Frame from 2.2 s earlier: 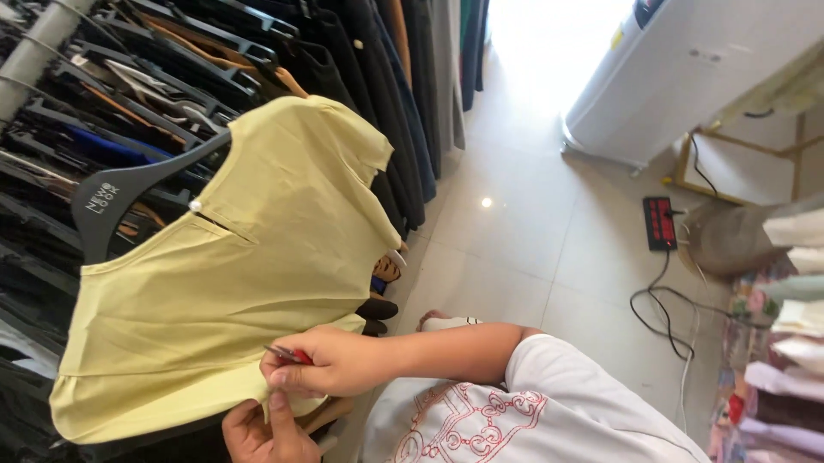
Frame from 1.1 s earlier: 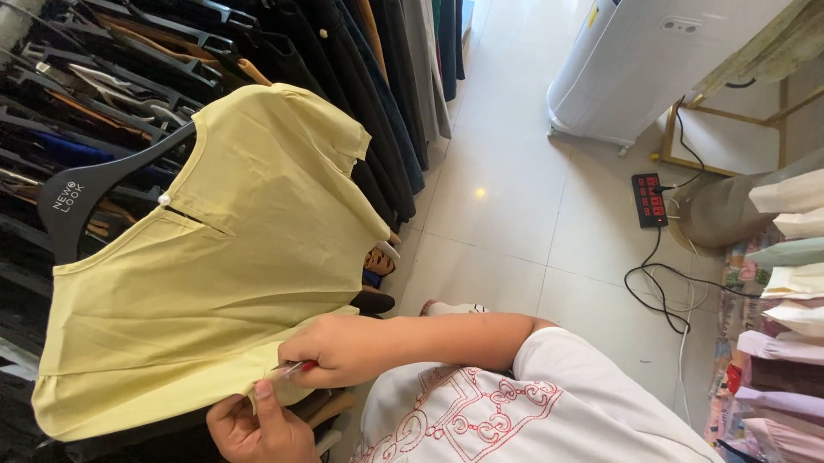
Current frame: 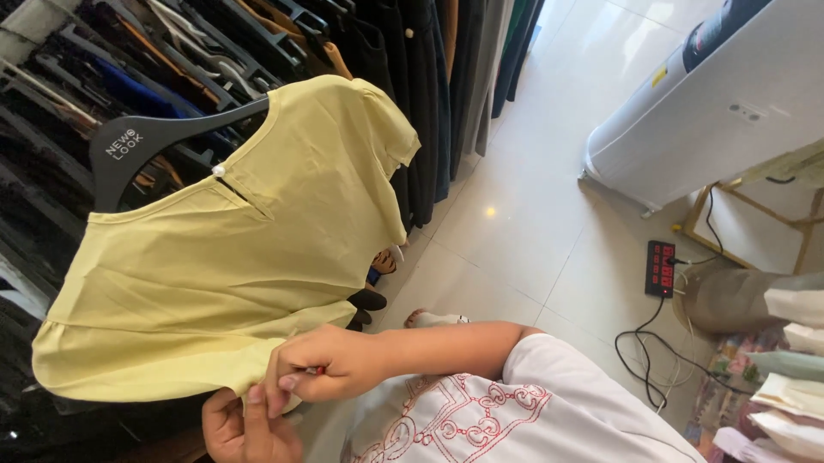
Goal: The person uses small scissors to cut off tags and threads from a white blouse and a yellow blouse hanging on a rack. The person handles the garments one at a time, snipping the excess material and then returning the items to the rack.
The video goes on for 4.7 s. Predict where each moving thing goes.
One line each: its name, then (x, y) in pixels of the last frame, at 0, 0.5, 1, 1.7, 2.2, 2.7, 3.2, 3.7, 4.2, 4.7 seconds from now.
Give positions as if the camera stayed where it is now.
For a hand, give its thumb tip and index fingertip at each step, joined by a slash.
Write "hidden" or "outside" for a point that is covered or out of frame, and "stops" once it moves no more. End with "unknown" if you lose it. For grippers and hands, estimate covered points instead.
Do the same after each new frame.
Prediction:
yellow blouse: (242, 251) (266, 246) (266, 236) (254, 237) (248, 252) (248, 241) (242, 248) (248, 253) (245, 256) (238, 255)
small red thread scissors: (309, 370) (303, 339) (334, 283) (329, 357) (316, 324) (334, 355) (307, 353) (306, 326) (304, 328) (282, 397)
left hand: (253, 394)/(244, 395) (271, 399)/(256, 404) (281, 389)/(264, 398) (307, 391)/(288, 392) (297, 414)/(285, 410) (289, 424)/(290, 401) (321, 387)/(300, 388) (298, 395)/(301, 394) (290, 412)/(293, 411) (290, 415)/(293, 417)
right hand: (283, 385)/(291, 397) (281, 360)/(307, 358) (316, 311)/(345, 309) (328, 396)/(295, 361) (294, 356)/(292, 349) (328, 396)/(305, 384) (287, 398)/(279, 397) (282, 351)/(292, 359) (304, 332)/(291, 343) (288, 391)/(267, 388)

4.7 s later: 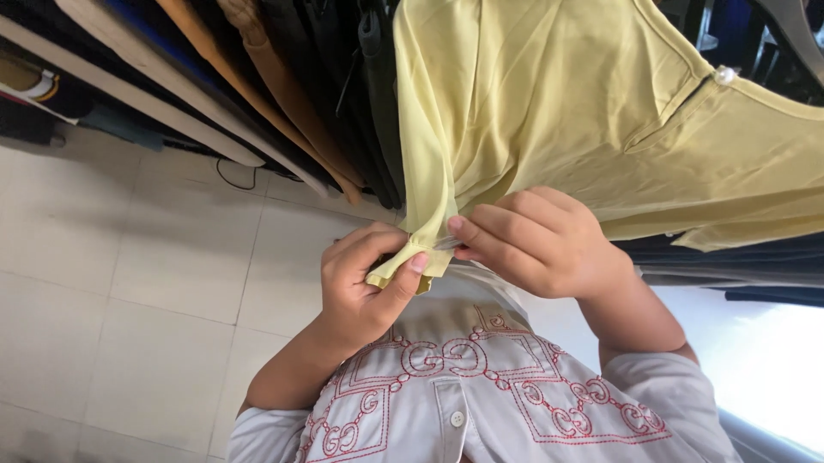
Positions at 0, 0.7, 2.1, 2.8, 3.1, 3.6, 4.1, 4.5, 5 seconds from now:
yellow blouse: (592, 129) (588, 134) (575, 126) (579, 130) (580, 132) (578, 149) (581, 153) (601, 153) (600, 154)
small red thread scissors: (451, 244) (467, 236) (455, 254) (449, 255) (459, 258) (495, 263) (537, 269) (564, 282) (568, 293)
left hand: (421, 250)/(416, 251) (421, 249)/(416, 252) (419, 245)/(440, 233) (417, 243)/(441, 232) (421, 245)/(438, 233) (369, 230)/(400, 208) (347, 230)/(365, 198) (509, 308)/(522, 280) (504, 266)/(499, 254)
right hand: (457, 247)/(455, 225) (467, 250)/(460, 217) (447, 259)/(450, 238) (450, 253)/(448, 241) (455, 262)/(454, 242) (448, 293)/(469, 223) (490, 267)/(526, 228) (517, 283)/(560, 241) (511, 296)/(547, 236)

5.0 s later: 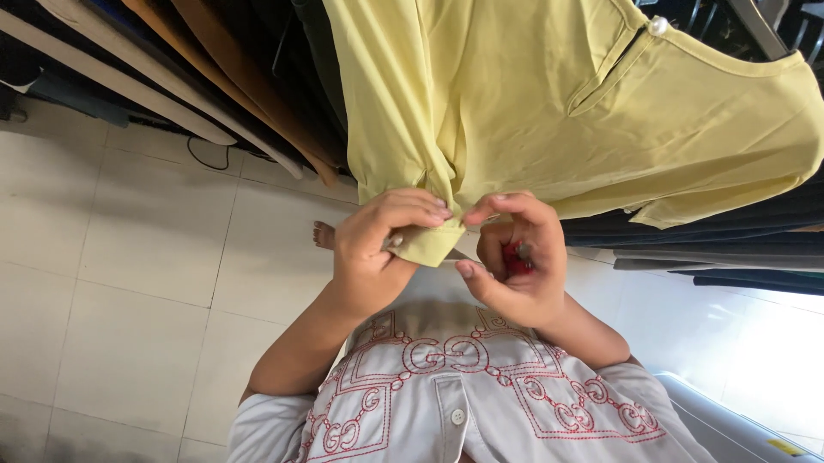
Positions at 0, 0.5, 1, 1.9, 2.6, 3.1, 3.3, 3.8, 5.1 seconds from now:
yellow blouse: (547, 109) (552, 120) (552, 123) (516, 75) (505, 76) (513, 101) (521, 107) (509, 102) (545, 56)
small red thread scissors: (518, 257) (496, 242) (510, 208) (496, 103) (436, 260) (486, 312) (488, 316) (465, 294) (490, 219)
left hand: (453, 230)/(446, 216) (392, 204)/(387, 195) (377, 208)/(394, 197) (372, 186)/(366, 172) (395, 240)/(399, 249) (400, 229)/(342, 175) (381, 219)/(378, 195) (330, 176)/(360, 172) (373, 201)/(379, 216)
right hand: (462, 262)/(497, 199) (443, 247)/(458, 200) (473, 198)/(465, 214) (460, 104)/(450, 126) (417, 235)/(397, 223) (449, 262)/(437, 270) (452, 264)/(437, 270) (430, 263)/(417, 250) (483, 234)/(468, 196)

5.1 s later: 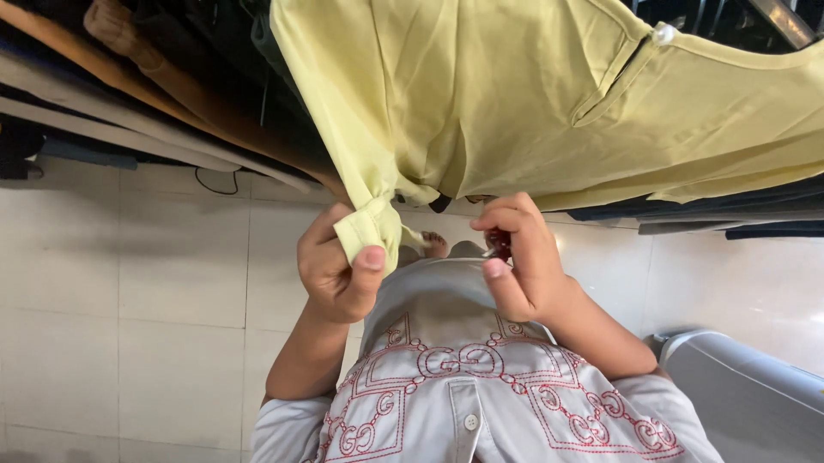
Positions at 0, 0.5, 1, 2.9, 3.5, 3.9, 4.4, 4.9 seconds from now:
yellow blouse: (528, 103) (505, 74) (493, 62) (600, 134) (644, 141) (637, 143) (634, 144) (601, 125)
small red thread scissors: (497, 246) (413, 246) (383, 249) (562, 274) (675, 382) (694, 412) (696, 430) (702, 441)
left hand: (376, 248)/(385, 256) (376, 261)/(342, 257) (356, 256)/(334, 233) (429, 162)/(425, 161) (554, 145)/(520, 135) (553, 135)/(531, 132) (607, 157)/(575, 143) (619, 131)/(565, 120)
right hand: (491, 264)/(471, 222) (405, 264)/(398, 216) (385, 264)/(380, 229) (547, 276)/(560, 242) (671, 377)/(693, 353) (692, 412)/(706, 385) (697, 431)/(709, 401) (706, 443)/(718, 416)

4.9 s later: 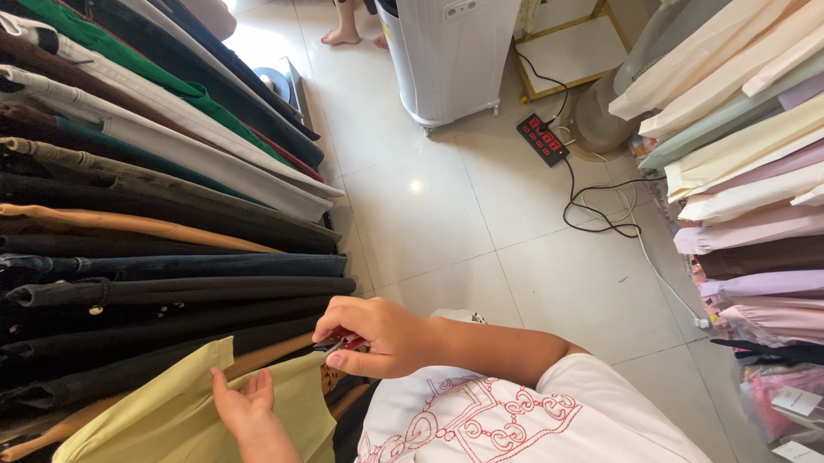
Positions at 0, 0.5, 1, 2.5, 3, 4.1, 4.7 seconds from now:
yellow blouse: (193, 412) (188, 428) outside outside outside outside outside
small red thread scissors: (342, 342) (344, 347) (342, 343) (309, 393) (279, 359) (246, 423) (268, 460)
left hand: (209, 366)/(227, 386) (215, 365)/(247, 374) (211, 371)/(232, 376) (287, 448)/outside outside outside outside
right hand: (332, 358)/(318, 338) (339, 359)/(326, 341) (331, 363)/(320, 348) (297, 426)/(282, 410) (270, 375)/(280, 380) (242, 433)/(230, 430) outside/(250, 452)

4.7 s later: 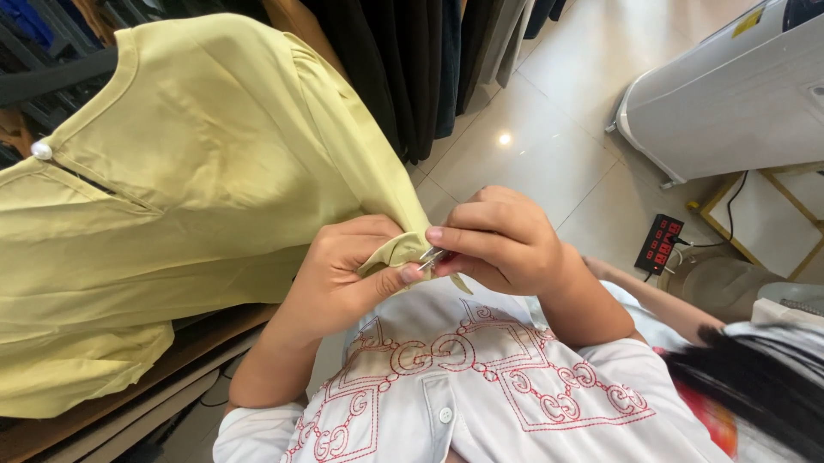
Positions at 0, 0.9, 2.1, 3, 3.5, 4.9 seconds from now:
yellow blouse: (174, 219) (247, 159) (211, 181) (205, 178) (210, 179) (143, 238)
small red thread scissors: (434, 257) (420, 243) (447, 223) (413, 235) (431, 234) (389, 280)
left hand: (423, 269)/(415, 280) (401, 255)/(402, 259) (385, 250)/(391, 257) (364, 237)/(362, 238) (304, 260)/(291, 264) (195, 296)/(227, 279)
right hand: (432, 266)/(430, 235) (431, 254)/(418, 227) (439, 240)/(422, 204) (390, 251)/(387, 220) (400, 249)/(406, 238) (368, 295)/(361, 282)

